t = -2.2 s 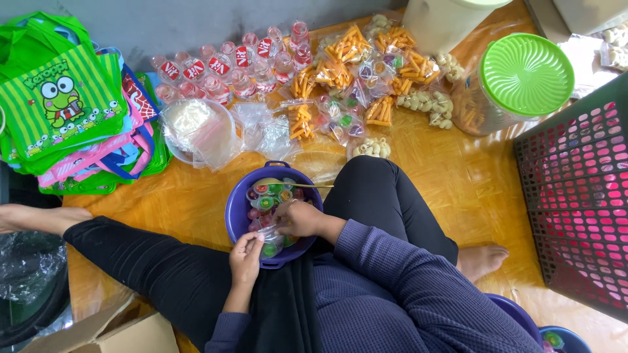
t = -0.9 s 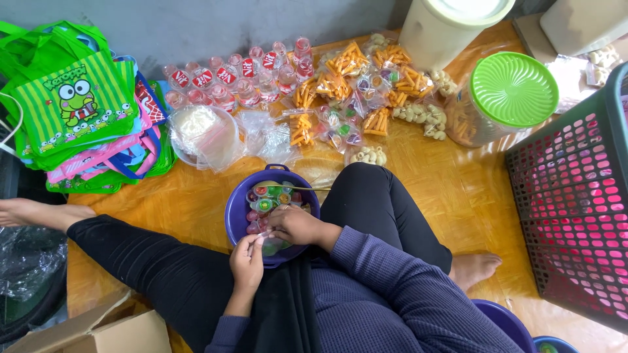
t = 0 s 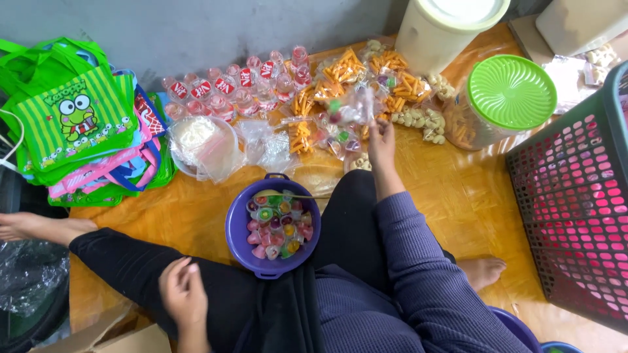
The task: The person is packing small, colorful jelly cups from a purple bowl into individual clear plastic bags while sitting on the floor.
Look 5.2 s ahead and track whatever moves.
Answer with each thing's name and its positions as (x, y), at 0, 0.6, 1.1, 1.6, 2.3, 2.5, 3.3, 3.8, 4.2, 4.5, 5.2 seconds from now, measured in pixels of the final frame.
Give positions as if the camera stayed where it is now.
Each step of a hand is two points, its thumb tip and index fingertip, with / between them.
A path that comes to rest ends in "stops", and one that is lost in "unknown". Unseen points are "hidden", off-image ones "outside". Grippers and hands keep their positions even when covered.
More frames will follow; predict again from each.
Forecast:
clear plastic bag of jelly cups: (353, 108) (366, 99) stops
clear plastic zip bag: hidden (279, 151) (279, 157) (287, 163) (256, 232) (264, 246) (273, 250) (266, 252) (257, 255) (244, 260) (252, 251)
left hand: (195, 268)/(189, 262) (186, 275)/(185, 277) (185, 274)/(185, 275) (243, 233)/(230, 219) (259, 236)/(249, 249) (266, 238)/(265, 246) (266, 258)/(262, 258) (282, 272)/(263, 248) (270, 262)/(262, 245) (247, 256)/(245, 237) (266, 254)/(239, 236)
right hand: (373, 124)/(377, 120) (296, 175)/(293, 172) (293, 154)/(292, 157) (294, 172)/(291, 172) (268, 237)/(270, 216) (266, 261)/(267, 243) (278, 239)/(272, 222) (275, 251)/(270, 251) (279, 230)/(271, 232) (302, 252)/(300, 242) (279, 239)/(274, 224)

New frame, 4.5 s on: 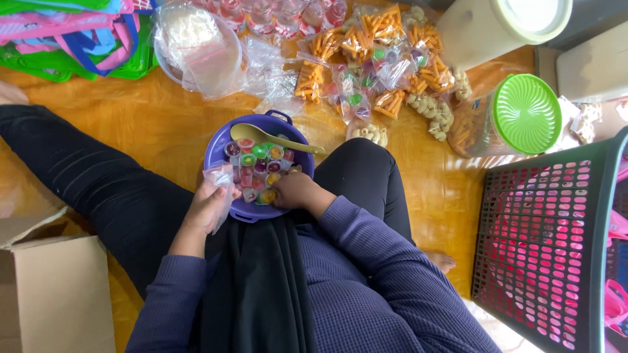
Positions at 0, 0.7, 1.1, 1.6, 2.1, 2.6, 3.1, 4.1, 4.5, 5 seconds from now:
clear plastic zip bag: (220, 191) (235, 185) (244, 187) (229, 185) (234, 187) (239, 190) (238, 191) (245, 191) (254, 189) (252, 186)
left hand: (226, 188)/(227, 168) (250, 193)/(225, 164) (261, 198)/(241, 170) (238, 188)/(219, 165) (246, 193)/(227, 169) (255, 198)/(237, 173) (258, 200)/(239, 175) (244, 191)/(238, 183) (247, 190)/(244, 186) (241, 184)/(243, 182)
right hand: (276, 203)/(276, 192) (265, 182)/(264, 165) (239, 188)/(240, 171) (263, 187)/(257, 168) (266, 188)/(266, 175) (235, 198)/(231, 166) (242, 180)/(227, 170) (260, 186)/(262, 181) (264, 189)/(264, 179) (271, 183)/(268, 178)

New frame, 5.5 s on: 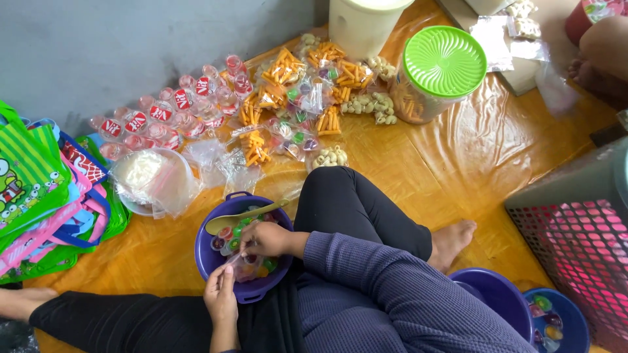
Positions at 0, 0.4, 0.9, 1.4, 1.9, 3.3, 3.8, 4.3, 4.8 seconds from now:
clear plastic zip bag: (245, 266) (248, 270) (246, 274) (238, 266) (280, 137) stops
clear plastic zip bag: hidden hidden hidden hidden (239, 176) (229, 191) (220, 252) (225, 249) (221, 246)
left hand: (228, 270)/(229, 266) (233, 270)/(233, 265) (232, 270)/(233, 270) (215, 276)/(220, 271) (132, 346)/(123, 340) (185, 287)/(176, 282) (223, 264)/(227, 261) (231, 276)/(226, 272) (221, 272)/(213, 267)
right hand: (247, 254)/(244, 253) (248, 258)/(242, 258) (245, 261)/(241, 259) (243, 245)/(249, 240) (268, 167)/(267, 159) (238, 212)/(232, 207) (228, 238)/(233, 249) (238, 223)/(239, 221) (239, 226)/(243, 223)

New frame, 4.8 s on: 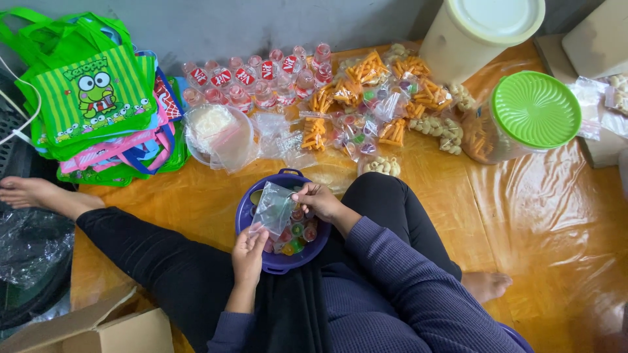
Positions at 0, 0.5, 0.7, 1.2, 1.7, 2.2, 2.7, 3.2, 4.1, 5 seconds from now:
clear plastic zip bag: (274, 209) (265, 219) (262, 216) (277, 242) (275, 234) (273, 243) (268, 244) (272, 259) (248, 246) (265, 240)
left hand: (267, 233)/(260, 225) (267, 239)/(245, 230) (266, 240)/(242, 232) (287, 263)/(273, 228) (283, 257)/(252, 224) (293, 250)/(270, 225) (289, 256)/(271, 228) (286, 279)/(271, 240) (256, 242)/(249, 225) (289, 247)/(271, 226)
right hand: (293, 197)/(297, 196) (288, 204)/(292, 200) (289, 199)/(290, 184) (278, 251)/(278, 237) (287, 232)/(286, 229) (281, 239)/(279, 234) (279, 247)/(275, 242) (283, 278)/(282, 275) (311, 235)/(305, 214) (265, 242)/(262, 225)

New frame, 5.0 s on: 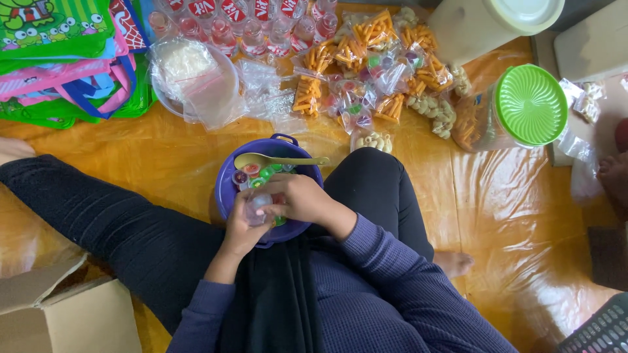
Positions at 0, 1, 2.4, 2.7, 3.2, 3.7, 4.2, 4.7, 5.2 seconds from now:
clear plastic zip bag: (257, 209) (242, 207) (251, 208) (258, 212) (266, 208) (270, 206) (272, 212) stops
left hand: (277, 218)/(259, 193) (252, 208)/(239, 189) (268, 222)/(256, 199) (259, 225)/(255, 200) (279, 218)/(267, 202) (282, 227)/(265, 199) (270, 210)/(271, 203) (263, 207)/(261, 202) (260, 206)/(258, 203)
right hand: (260, 213)/(256, 193) (281, 196)/(282, 195) (250, 217)/(248, 183) (263, 199)/(257, 188) (269, 212)/(272, 207) (280, 200)/(284, 196) (281, 197)/(282, 194) (275, 203)/(277, 199) (272, 204)/(274, 195)

